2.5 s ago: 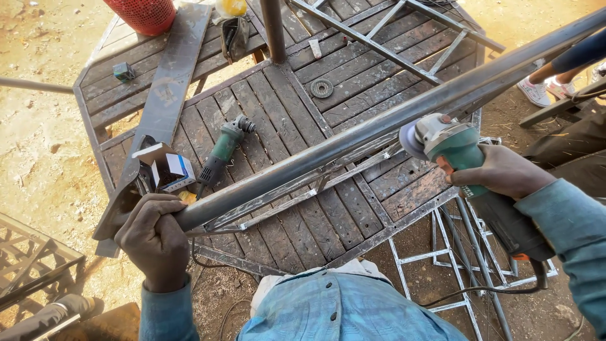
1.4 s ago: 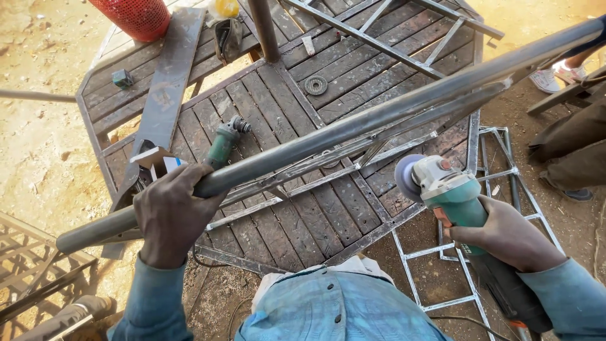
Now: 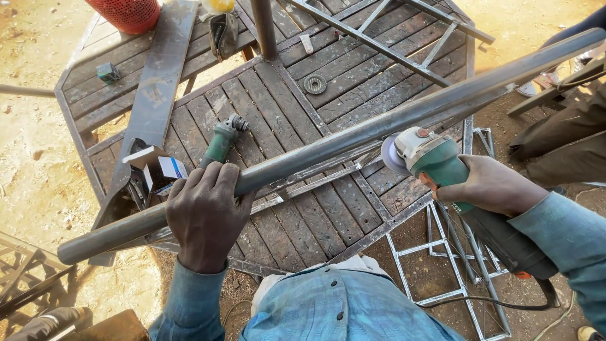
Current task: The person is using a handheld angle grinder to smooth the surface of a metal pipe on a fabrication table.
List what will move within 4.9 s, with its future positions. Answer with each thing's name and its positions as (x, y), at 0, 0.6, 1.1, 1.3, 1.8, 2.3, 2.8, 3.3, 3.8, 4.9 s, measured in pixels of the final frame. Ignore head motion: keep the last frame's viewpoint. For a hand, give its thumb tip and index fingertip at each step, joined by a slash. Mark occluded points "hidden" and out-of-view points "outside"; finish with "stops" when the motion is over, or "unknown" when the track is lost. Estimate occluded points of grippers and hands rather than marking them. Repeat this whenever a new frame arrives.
green and black angle grinder with sanding disc: (456, 188) (471, 186) (446, 193) (436, 189) (473, 177) (480, 172) (485, 169) (482, 169) (485, 175) (507, 161)
left hand: (261, 179)/(233, 179) (255, 178)/(234, 183) (254, 177)/(233, 180) (255, 174)/(231, 177) (256, 176)/(232, 180) (253, 176)/(231, 176) stops
right hand: (437, 197)/(441, 185) (445, 194)/(451, 180) (425, 201)/(427, 190) (416, 199)/(415, 187) (449, 188)/(452, 177) (457, 183)/(460, 175) (460, 179)/(467, 167) (459, 179)/(465, 167) (461, 180)/(467, 170) (481, 166)/(482, 154)

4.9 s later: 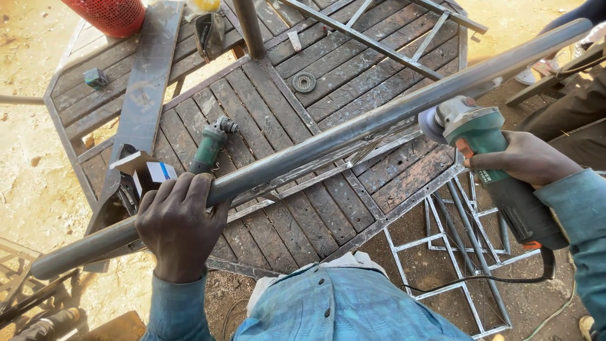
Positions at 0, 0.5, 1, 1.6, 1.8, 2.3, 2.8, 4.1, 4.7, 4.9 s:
green and black angle grinder with sanding disc: (493, 159) (473, 172) (515, 154) (513, 155) (491, 164) (455, 179) (472, 173) (519, 147) (543, 141) (532, 146)
welded metal frame with long round pipe: (317, 148) (319, 146) (320, 146) (321, 144) (321, 144) (317, 143) (319, 142) (326, 142) stops
right hand: (466, 165)/(468, 152) (449, 179)/(451, 165) (487, 160)/(500, 154) (485, 161)/(497, 159) (466, 173)/(473, 162) (437, 190)/(439, 175) (449, 182)/(453, 167) (493, 153)/(500, 147) (498, 150)/(506, 146) (497, 150)/(505, 146)

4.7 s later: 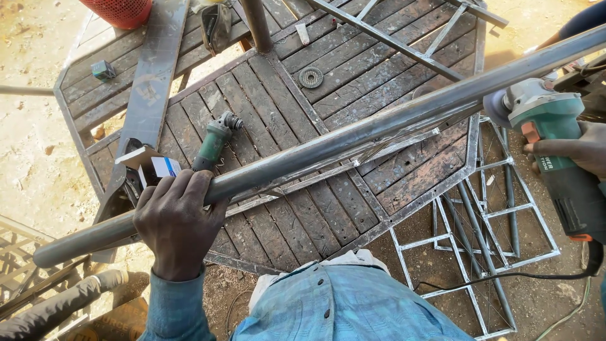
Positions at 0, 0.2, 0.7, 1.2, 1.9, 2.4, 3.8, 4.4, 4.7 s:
green and black angle grinder with sanding disc: (560, 148) (548, 153) (539, 155) (531, 162) (507, 225) (512, 248) (489, 191) (477, 193) (477, 188)
welded metal frame with long round pipe: (330, 144) (331, 145) (332, 147) (335, 150) (334, 142) (312, 149) (306, 155) (308, 153) (308, 150)
left hand: (225, 183)/(209, 180) (227, 185)/(209, 180) (230, 185)/(211, 182) (229, 187)/(211, 184) (232, 181)/(213, 172) (197, 200)/(181, 179) (234, 189)/(209, 169) (233, 183)/(204, 172) (231, 181)/(204, 175)
right hand: (511, 155)/(520, 151) (509, 155)/(519, 151) (509, 156)/(521, 153) (503, 164)/(507, 160) (483, 225)/(489, 215) (487, 245)/(495, 239) (469, 190)/(479, 179) (463, 189)/(470, 181) (461, 183)/(470, 176)

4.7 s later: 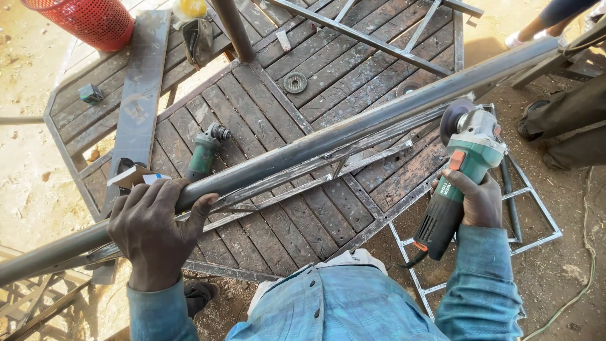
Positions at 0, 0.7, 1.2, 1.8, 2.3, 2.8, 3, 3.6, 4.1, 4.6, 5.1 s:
green and black angle grinder with sanding disc: (460, 176) (458, 177) (454, 179) (453, 175) (462, 182) (465, 193) (464, 202) (461, 213) (461, 220) (456, 226) (424, 213)
welded metal frame with long round pipe: (287, 154) (286, 152) (283, 151) (280, 150) (280, 152) (277, 153) (279, 154) (288, 166) (298, 185) (294, 181) (287, 160)
left hand: (212, 192)/(186, 188) (213, 189)/(185, 184) (211, 185)/(185, 179) (210, 184)/(184, 177) (210, 187)/(183, 180) (198, 185)/(179, 179) (119, 210)/(139, 198) (105, 220)/(65, 239) (42, 272)/(19, 302) (37, 261)/(22, 279) (0, 280)/(0, 272)
right hand: (444, 173)/(452, 165) (444, 173)/(447, 168) (439, 176)/(444, 169) (435, 174)/(446, 164) (441, 181)/(456, 169) (440, 191)/(459, 178) (441, 198)/(457, 188) (440, 208)/(455, 200) (441, 215)/(455, 208) (435, 220)/(447, 215) (403, 216)/(416, 209)

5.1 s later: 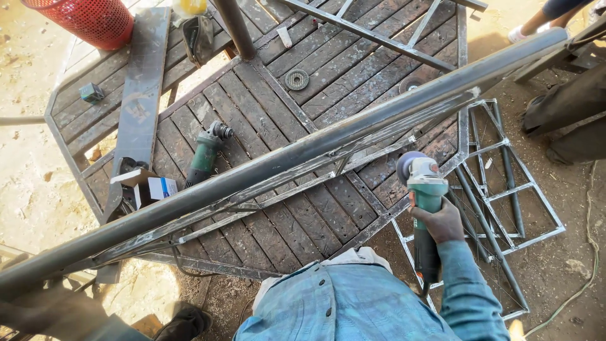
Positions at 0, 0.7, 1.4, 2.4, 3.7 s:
green and black angle grinder with sanding disc: (427, 208) (410, 180) (402, 171) (402, 167) (368, 192)
welded metal frame with long round pipe: (289, 156) (293, 149) (290, 144) (289, 134) (284, 128)
left hand: (5, 276)/(5, 269) (3, 260)/outside (34, 237)/(52, 225) (104, 191)/(129, 197) (105, 181)/(123, 196)
right hand: (406, 212)/(419, 204) (397, 180)/(409, 177) (390, 171)/(402, 170) (390, 164)/(400, 163) (357, 198)/(370, 189)

